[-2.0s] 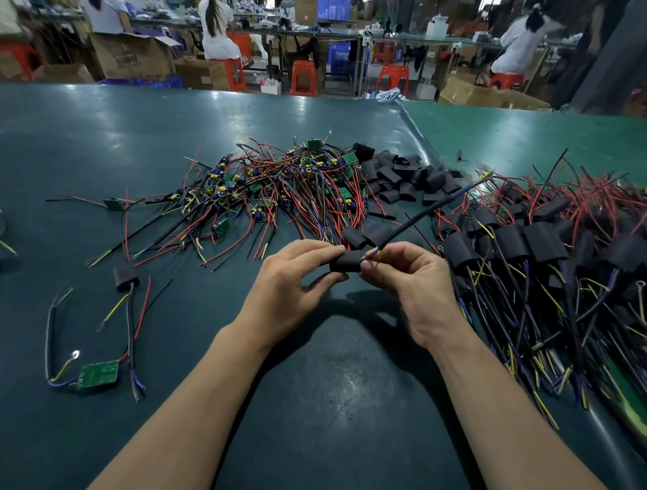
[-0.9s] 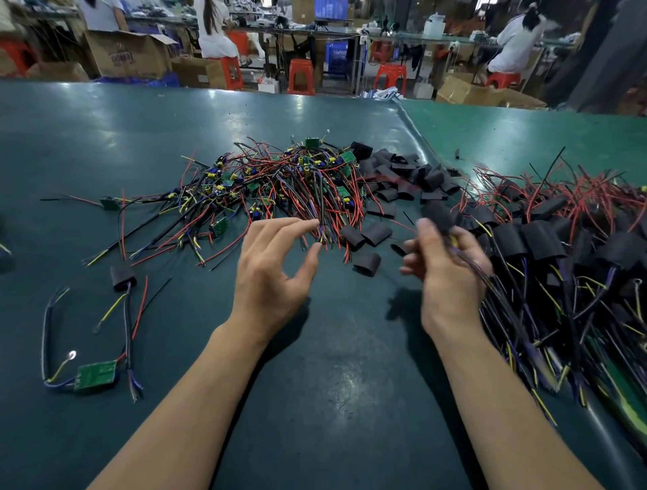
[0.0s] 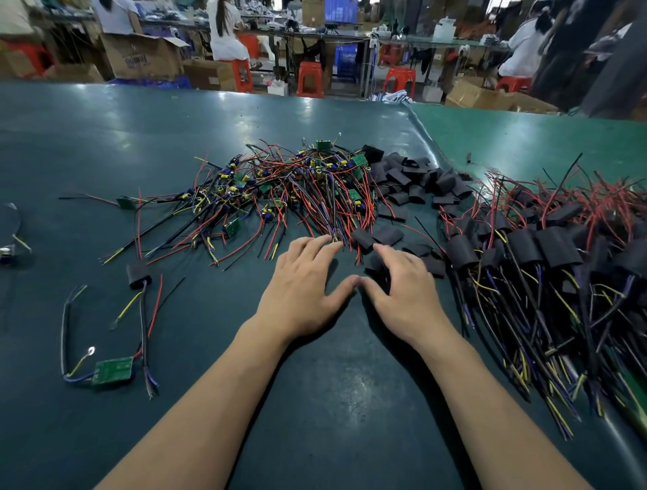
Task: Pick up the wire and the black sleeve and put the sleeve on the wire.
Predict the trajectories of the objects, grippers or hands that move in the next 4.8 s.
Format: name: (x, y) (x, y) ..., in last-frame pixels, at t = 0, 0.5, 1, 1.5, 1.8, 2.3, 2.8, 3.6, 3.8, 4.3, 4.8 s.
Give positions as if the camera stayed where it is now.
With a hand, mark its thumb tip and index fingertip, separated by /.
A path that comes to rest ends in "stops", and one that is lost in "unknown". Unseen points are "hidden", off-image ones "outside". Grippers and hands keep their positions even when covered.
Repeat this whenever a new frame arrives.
wire harness with circuit board: hidden hidden hidden hidden (300, 197) (325, 227) (417, 239) (440, 251) stops
black heat-shrink sleeve: (375, 265) (375, 265) (375, 265) (375, 265) (375, 265) (375, 265) (355, 283) (332, 304) (322, 299) (317, 286) (320, 287)
left hand: (357, 275)/(340, 237) (328, 201)/(315, 218) (304, 196)/(312, 200) (323, 196)/(307, 219) (309, 207)/(311, 211) (345, 264)/(337, 235) (363, 304)/(377, 281) (334, 305)/(338, 283) (328, 299)/(333, 277) (320, 287)/(323, 258) (318, 290)/(324, 260)
right hand: (362, 277)/(372, 248) (365, 279)/(364, 254) (363, 276)/(360, 261) (369, 272)/(363, 264) (370, 272)/(362, 267) (359, 268)/(388, 215) (432, 234)/(416, 231) (416, 252)/(431, 245) stops

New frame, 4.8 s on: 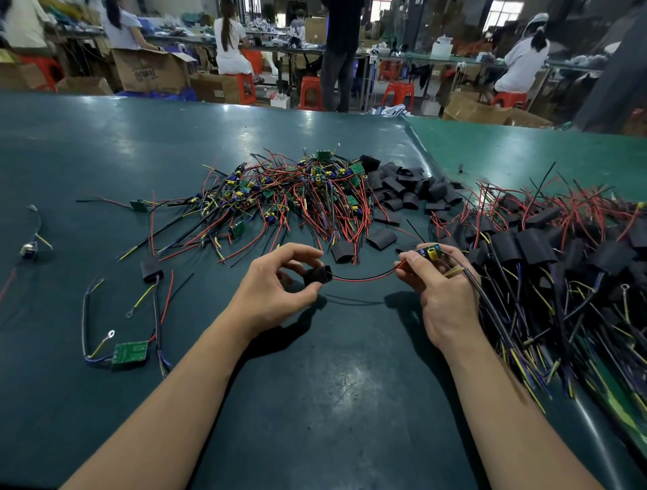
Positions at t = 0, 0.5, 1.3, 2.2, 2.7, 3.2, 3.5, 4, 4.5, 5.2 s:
wire harness with circuit board: (430, 254) (427, 256) (418, 258) (366, 270) (363, 267) (361, 270) (361, 272) (360, 275) (355, 260) (358, 264)
black heat-shrink sleeve: (317, 275) (318, 274) (322, 281) (343, 275) (339, 272) (344, 272) (346, 274) (344, 279) (343, 259) (347, 259)
left hand: (317, 286)/(322, 257) (320, 285)/(321, 254) (322, 292)/(327, 259) (343, 287)/(347, 262) (342, 281)/(343, 259) (346, 283)/(345, 267) (349, 285)/(350, 266) (357, 287)/(355, 253) (331, 251)/(340, 254) (329, 245)/(345, 255)
right hand: (407, 254)/(420, 248) (404, 256)/(416, 250) (394, 261)/(412, 241) (372, 269)/(373, 269) (370, 266)/(375, 267) (366, 269)/(369, 273) (366, 269)/(369, 275) (366, 269)/(365, 276) (366, 263)/(362, 262) (363, 269)/(364, 269)

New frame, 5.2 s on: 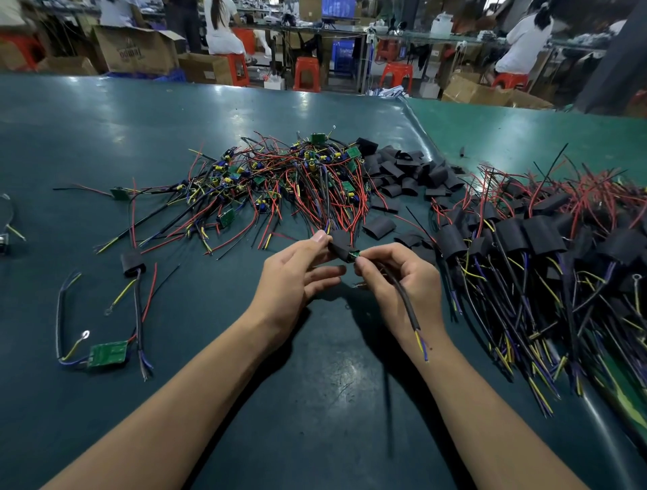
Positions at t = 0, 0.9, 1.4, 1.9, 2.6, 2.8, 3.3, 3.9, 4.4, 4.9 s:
wire harness with circuit board: (353, 257) (365, 258) (481, 251) (459, 236) (452, 245) (452, 245) (452, 245) hidden hidden hidden
black heat-shrink sleeve: (341, 251) (352, 255) (398, 247) (439, 240) (436, 236) (436, 236) (436, 236) hidden hidden hidden
wire harness with circuit board: hidden hidden hidden (261, 205) (261, 205) (261, 205) (283, 234) (417, 232) (431, 245) (426, 223)
black heat-shrink sleeve: (341, 236) (341, 236) (341, 236) (341, 236) (341, 236) (341, 236) (341, 236) (341, 236) (337, 258) (333, 278)
left hand: (322, 234)/(340, 245) (323, 250)/(341, 248) (323, 246)/(337, 259) (320, 245)/(332, 260) (275, 240)/(267, 228) (264, 242)/(253, 239) (302, 247)/(314, 227) (341, 258)/(338, 260) (341, 273)/(344, 275) (330, 282)/(347, 269)
right hand: (358, 260)/(360, 260) (368, 256)/(369, 258) (466, 221)/(472, 226) (464, 233)/(466, 235) (396, 240)/(393, 235) (391, 246)/(384, 247) (367, 252)/(369, 232) (416, 223)/(418, 224) (444, 217)/(450, 221) (423, 256)/(399, 211)

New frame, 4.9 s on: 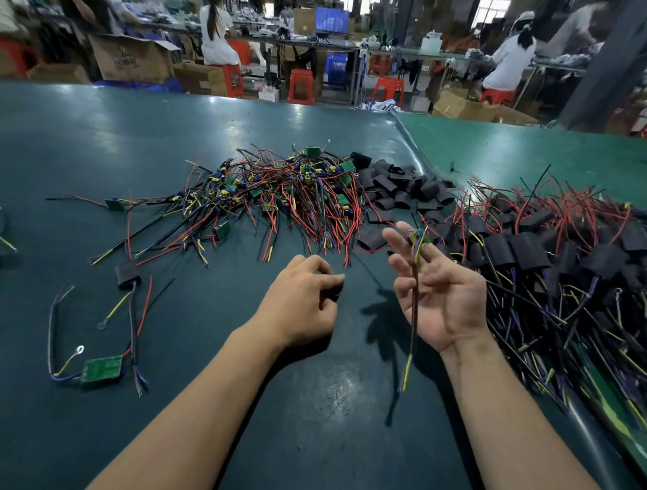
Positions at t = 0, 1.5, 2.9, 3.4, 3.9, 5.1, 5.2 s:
wire harness with circuit board: (420, 238) (429, 243) (417, 249) (378, 263) (352, 260) (351, 270) (351, 270)
black heat-shrink sleeve: (330, 292) (320, 265) (328, 276) (331, 282) (331, 266) (323, 287) (322, 287)
left hand: (325, 296)/(343, 282) (324, 272)/(322, 246) (334, 286)/(333, 262) (339, 290)/(337, 262) (338, 270)/(338, 252) (339, 292)/(339, 268) (338, 291)/(340, 267)
right hand: (416, 271)/(393, 226) (408, 245)/(408, 241) (386, 244)/(390, 239) (372, 246)/(356, 248) (358, 269)/(359, 251) (359, 263)/(366, 260) (360, 264)/(366, 260)

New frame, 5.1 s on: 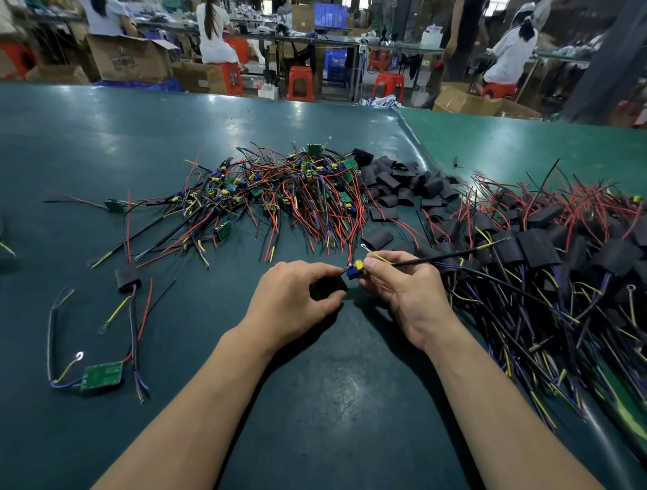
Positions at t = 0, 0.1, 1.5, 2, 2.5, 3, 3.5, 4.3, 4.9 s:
black heat-shrink sleeve: (327, 287) (325, 286) (335, 273) (342, 263) (342, 268) (337, 265) (338, 264) (335, 256) (335, 258)
left hand: (343, 291)/(343, 267) (342, 290)/(344, 266) (344, 282)/(347, 248) (347, 273)/(339, 245) (344, 278)/(340, 248) (343, 276)/(344, 244) (338, 286)/(342, 236) (322, 274)/(326, 245) (325, 265)/(329, 243)
right hand: (363, 262)/(370, 258) (364, 262)/(370, 258) (356, 268)/(362, 266) (368, 256)/(368, 258) (362, 259)/(363, 262) (350, 274)/(360, 271) (347, 273)/(339, 258) (346, 271)/(347, 258) (343, 270)/(344, 265)

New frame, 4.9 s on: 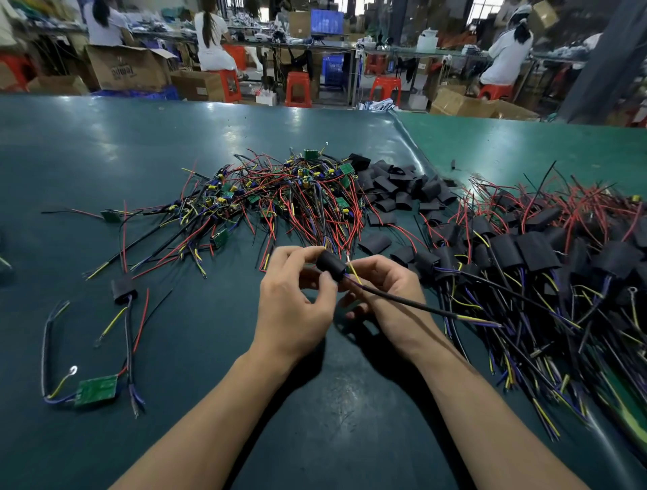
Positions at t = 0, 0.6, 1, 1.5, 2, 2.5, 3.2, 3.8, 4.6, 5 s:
wire harness with circuit board: (344, 275) (338, 277) (346, 272) (323, 278) (319, 288) (327, 289) (329, 292) (330, 289) (476, 266) (476, 266)
black heat-shrink sleeve: (332, 266) (327, 267) (336, 270) (315, 277) (313, 289) (317, 292) (323, 298) (325, 300) (469, 254) (469, 254)
left hand: (322, 273)/(325, 251) (329, 264)/(327, 256) (336, 282)/(335, 259) (323, 288)/(334, 265) (326, 292)/(323, 264) (326, 289)/(328, 266) (322, 293)/(329, 267) (339, 297)/(340, 265) (329, 277)/(318, 250) (331, 279)/(321, 248)
right hand: (340, 277)/(341, 273) (337, 283)/(341, 278) (352, 274)/(348, 269) (332, 298)/(322, 263) (320, 305)/(314, 271) (327, 286)/(330, 283) (323, 289)/(320, 287) (322, 293)/(322, 291) (444, 245)/(428, 253) (405, 240)/(382, 270)

